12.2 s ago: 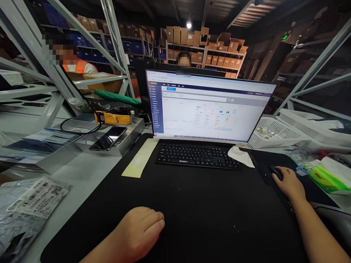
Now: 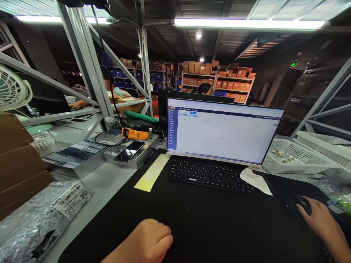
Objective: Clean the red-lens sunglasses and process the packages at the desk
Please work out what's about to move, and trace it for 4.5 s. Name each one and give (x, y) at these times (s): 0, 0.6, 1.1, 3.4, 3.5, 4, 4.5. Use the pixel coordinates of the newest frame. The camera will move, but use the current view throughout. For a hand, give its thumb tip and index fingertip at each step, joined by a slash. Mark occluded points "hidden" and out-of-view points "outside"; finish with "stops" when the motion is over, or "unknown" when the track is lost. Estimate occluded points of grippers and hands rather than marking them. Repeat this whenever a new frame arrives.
left hand: (165, 238)/(165, 254) (165, 236)/(166, 252) (165, 236)/(168, 250) (167, 246)/(165, 246) stops

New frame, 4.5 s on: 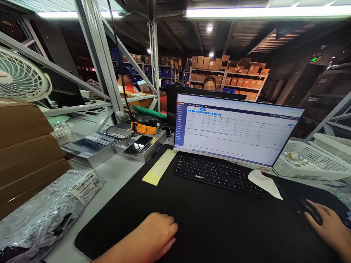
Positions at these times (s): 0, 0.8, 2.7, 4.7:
right hand: (306, 212)/(303, 200) (307, 212)/(309, 203) (306, 209)/(310, 203) (306, 213)/(304, 203)

